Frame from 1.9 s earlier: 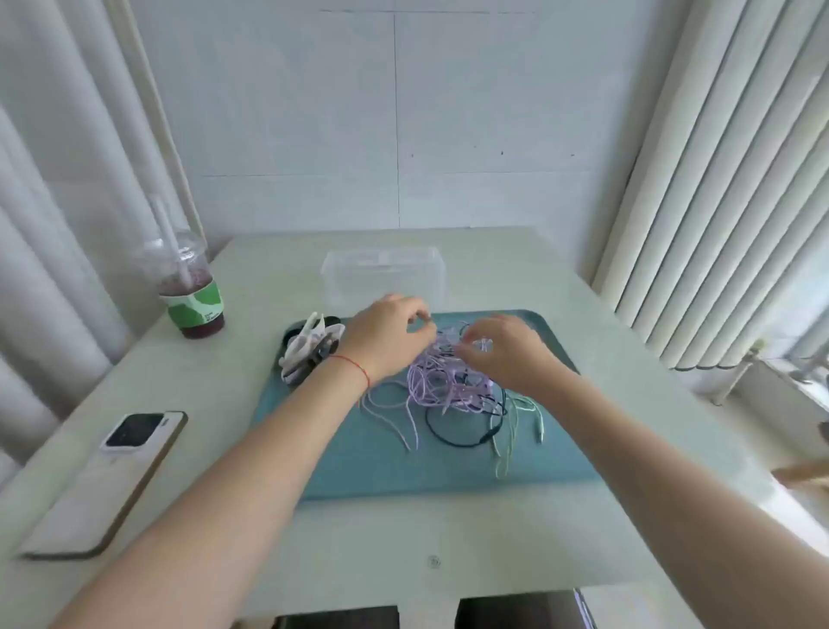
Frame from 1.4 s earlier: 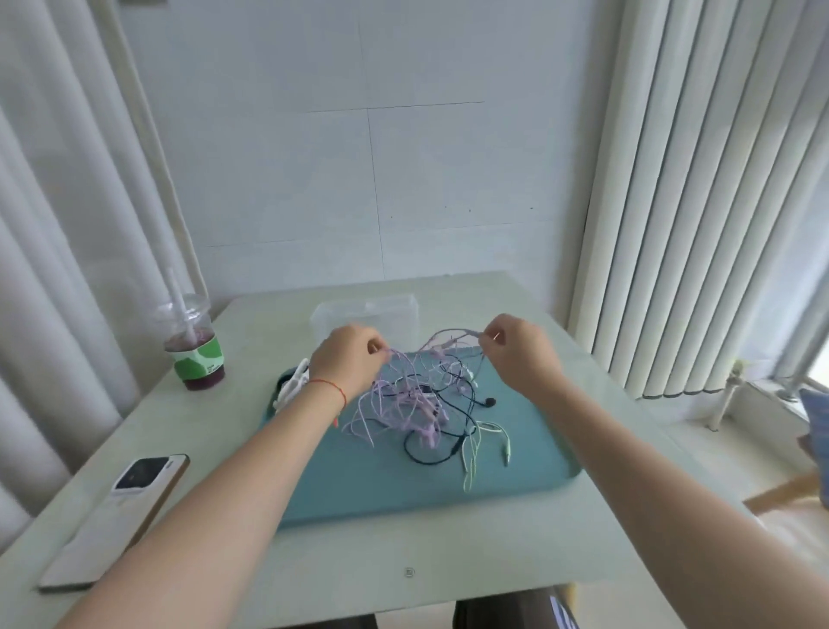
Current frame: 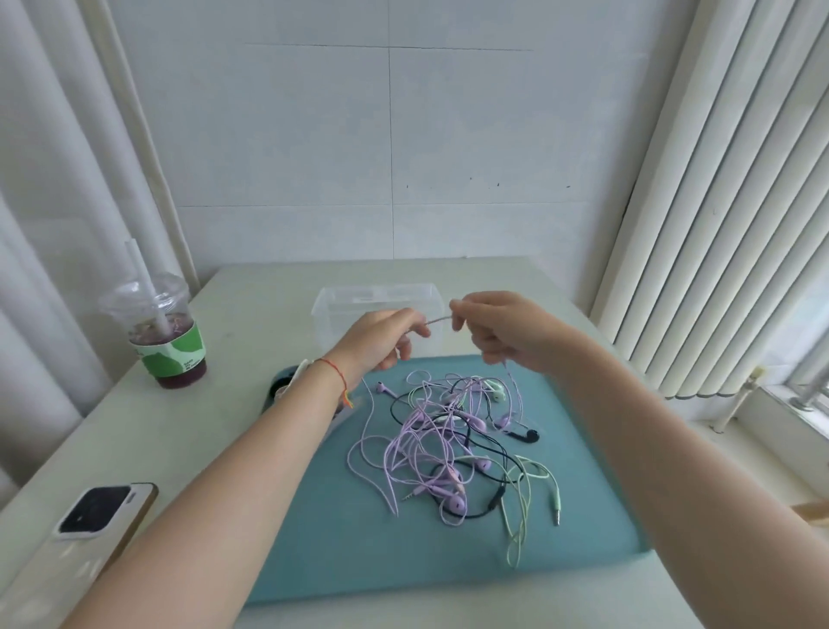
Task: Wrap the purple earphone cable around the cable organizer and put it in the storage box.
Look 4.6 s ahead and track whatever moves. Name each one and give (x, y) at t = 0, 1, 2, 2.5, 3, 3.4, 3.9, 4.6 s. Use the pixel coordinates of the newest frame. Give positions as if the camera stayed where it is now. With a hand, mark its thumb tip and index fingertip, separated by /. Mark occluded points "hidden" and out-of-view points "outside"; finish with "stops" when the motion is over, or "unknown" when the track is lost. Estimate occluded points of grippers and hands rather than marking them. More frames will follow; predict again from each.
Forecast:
purple earphone cable: (440, 319) (477, 287) (484, 268) (437, 290) (490, 313) (441, 311) (442, 273) (443, 337)
left hand: (421, 314)/(429, 333) (405, 326)/(404, 352) (407, 331)/(411, 354) (450, 277)/(444, 307) (400, 347)/(413, 342) (452, 319)/(452, 308) (349, 283)/(357, 287) (429, 306)/(437, 316)
right hand: (452, 303)/(459, 326) (522, 269)/(507, 276) (528, 234)/(535, 279) (457, 291)/(434, 269) (498, 261)/(485, 262) (445, 303)/(438, 297) (504, 305)/(499, 329) (456, 329)/(449, 326)

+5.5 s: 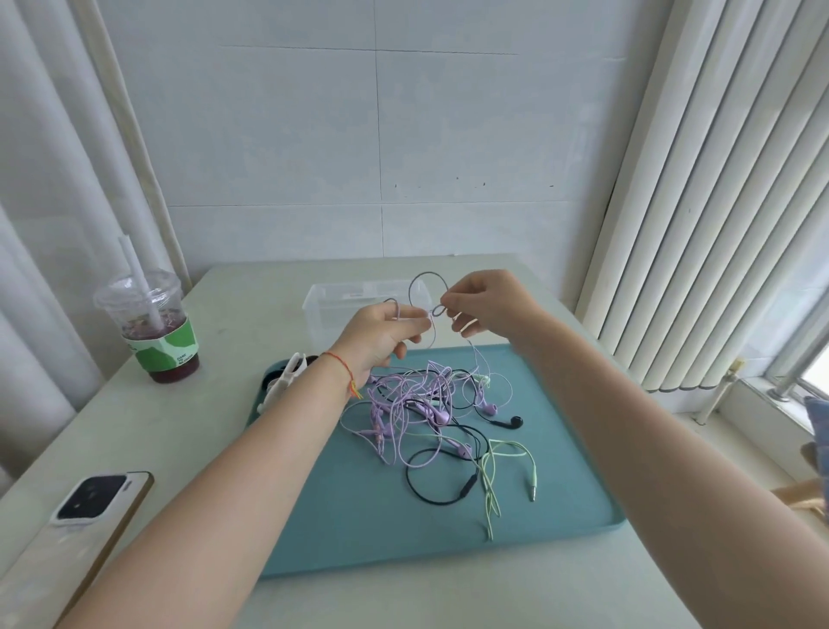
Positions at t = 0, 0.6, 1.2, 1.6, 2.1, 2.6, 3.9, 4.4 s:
purple earphone cable: (434, 305) (440, 302) (407, 297) (447, 282) (441, 285) (474, 316) (455, 330) (466, 313)
left hand: (428, 321)/(427, 319) (437, 330)/(431, 333) (376, 253)/(381, 271) (456, 335)/(455, 334) (444, 302)/(453, 314) (467, 331)/(467, 341) (455, 343)/(447, 343) (469, 344)/(466, 342)
right hand: (446, 300)/(448, 305) (471, 238)/(469, 246) (437, 346)/(435, 353) (456, 263)/(446, 265) (471, 264)/(459, 269) (505, 238)/(495, 254) (462, 309)/(460, 312) (473, 287)/(468, 292)

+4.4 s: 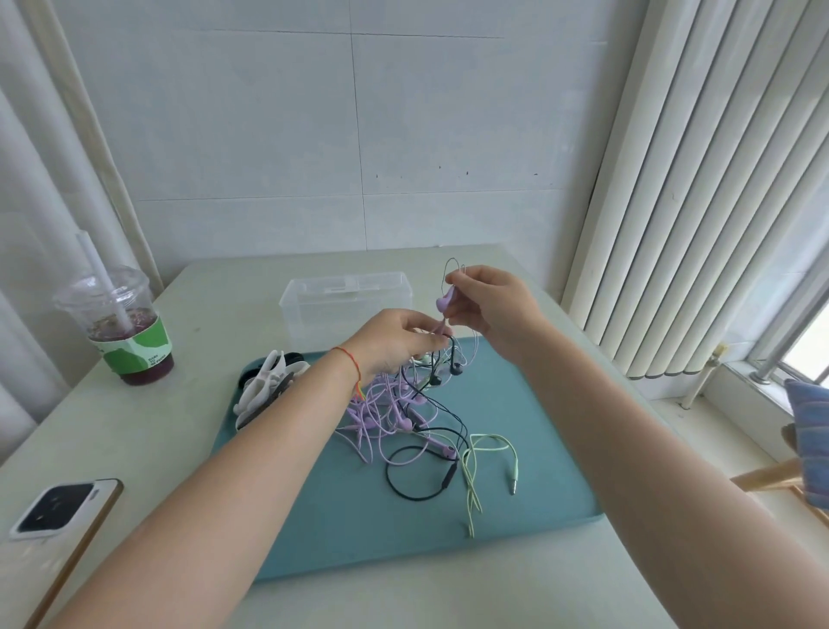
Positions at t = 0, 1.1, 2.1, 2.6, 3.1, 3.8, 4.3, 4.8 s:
purple earphone cable: (446, 305) (425, 298) (379, 336) (355, 312) (360, 301) (391, 312) (376, 295) (390, 310)
left hand: (449, 337)/(447, 335) (421, 334)/(427, 347) (384, 302)/(364, 330) (366, 301)/(389, 306) (356, 282)/(364, 269) (389, 308)/(400, 327) (363, 269)/(379, 262) (388, 312)/(404, 314)
right hand: (453, 278)/(447, 284) (441, 278)/(438, 286) (381, 323)/(361, 305) (385, 293)/(376, 302) (375, 319)/(368, 339) (398, 293)/(396, 298) (384, 311)/(395, 338) (397, 299)/(398, 310)

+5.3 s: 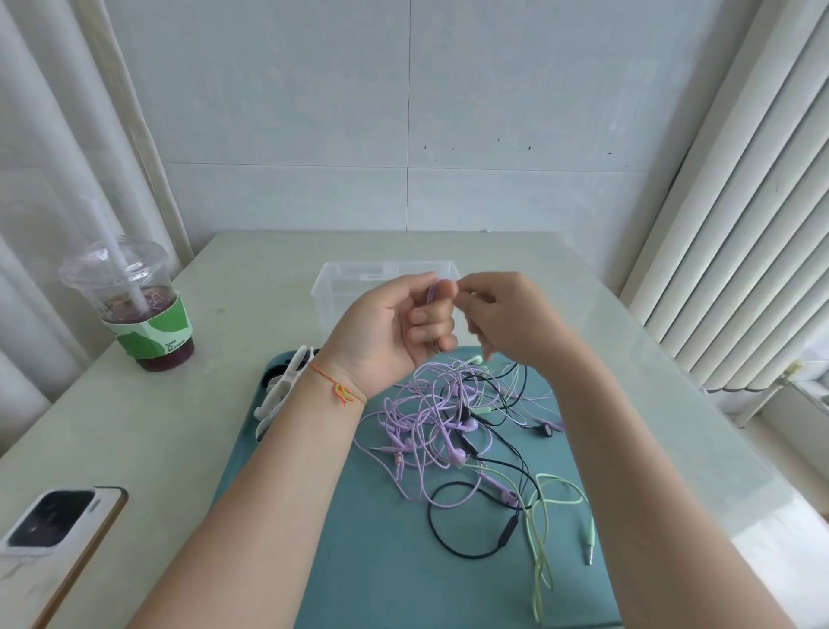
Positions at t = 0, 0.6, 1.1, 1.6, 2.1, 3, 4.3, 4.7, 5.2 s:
purple earphone cable: (434, 296) (419, 307) (445, 315) (425, 299) (435, 314) (439, 324) (443, 302) (427, 307) (411, 297)
left hand: (441, 280)/(457, 295) (426, 271)/(445, 273) (456, 301)/(455, 340) (410, 297)/(419, 311) (433, 310)/(440, 333) (446, 304)/(455, 342) (442, 299)/(436, 322) (409, 304)/(405, 319) (394, 260)/(412, 258)
right hand: (457, 293)/(448, 313) (438, 328)/(440, 347) (458, 296)/(455, 299) (468, 291)/(467, 295) (496, 261)/(502, 268) (454, 306)/(460, 311) (461, 296)/(459, 292) (481, 303)/(472, 314) (435, 337)/(425, 354)

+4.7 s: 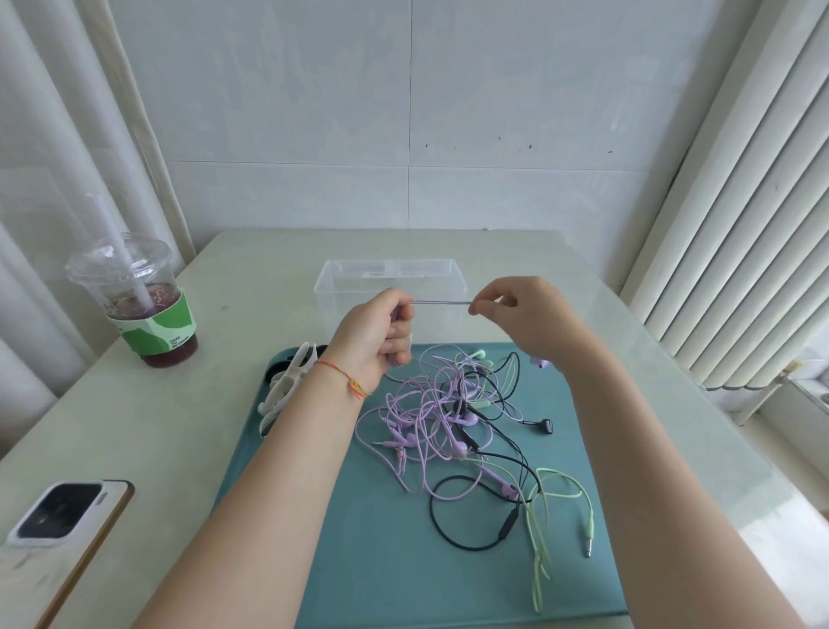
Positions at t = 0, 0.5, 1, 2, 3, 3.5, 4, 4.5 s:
purple earphone cable: (427, 303) (412, 293) (437, 295) (444, 335) (434, 361) (441, 355) (405, 354) (400, 357)
white cable organizer clip: (291, 372) (291, 372) (291, 372) (291, 372) (291, 372) (291, 372) (316, 350) (346, 323)
left hand: (410, 300)/(407, 315) (396, 257)/(413, 254) (450, 293)/(446, 325) (457, 329)/(455, 346) (424, 283)/(424, 328) (430, 325)/(433, 322) (314, 346)/(313, 332) (386, 316)/(386, 298)
right hand: (481, 299)/(472, 311) (435, 333)/(426, 349) (446, 337)/(432, 349) (459, 309)/(433, 282) (429, 331)/(422, 324) (447, 326)/(443, 325) (413, 319)/(406, 320) (408, 325)/(403, 324)

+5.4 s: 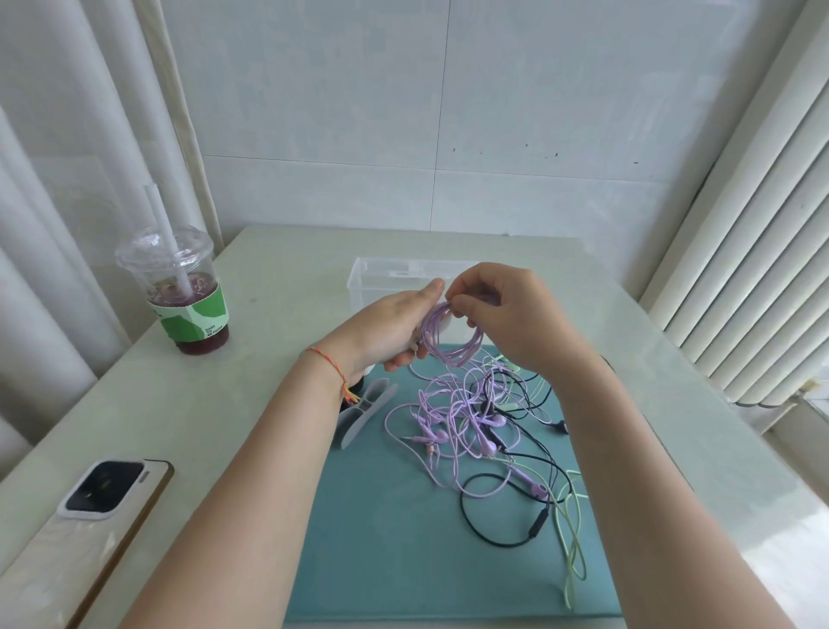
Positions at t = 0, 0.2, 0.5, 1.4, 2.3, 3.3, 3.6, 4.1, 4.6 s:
purple earphone cable: (451, 335) (456, 334) (457, 335) (431, 314) (437, 312) (445, 304) (435, 292) (440, 295) (443, 321)
white cable organizer clip: (434, 324) (447, 326) (447, 324) (422, 296) (429, 302) (446, 292) (446, 276) (455, 285) (443, 312)
left hand: (441, 276)/(447, 325) (461, 305)/(443, 326) (459, 304)/(462, 321) (428, 250)/(446, 275) (418, 280)/(422, 293) (412, 275)/(424, 286) (411, 267)/(427, 272) (424, 270)/(435, 269) (434, 290)/(440, 300)
right hand: (459, 302)/(449, 299) (460, 299)/(451, 299) (467, 304)/(464, 300) (446, 305)/(448, 297) (466, 325)/(456, 303) (472, 305)/(468, 284) (458, 301)/(457, 283) (471, 292)/(468, 285) (474, 307)/(465, 288)

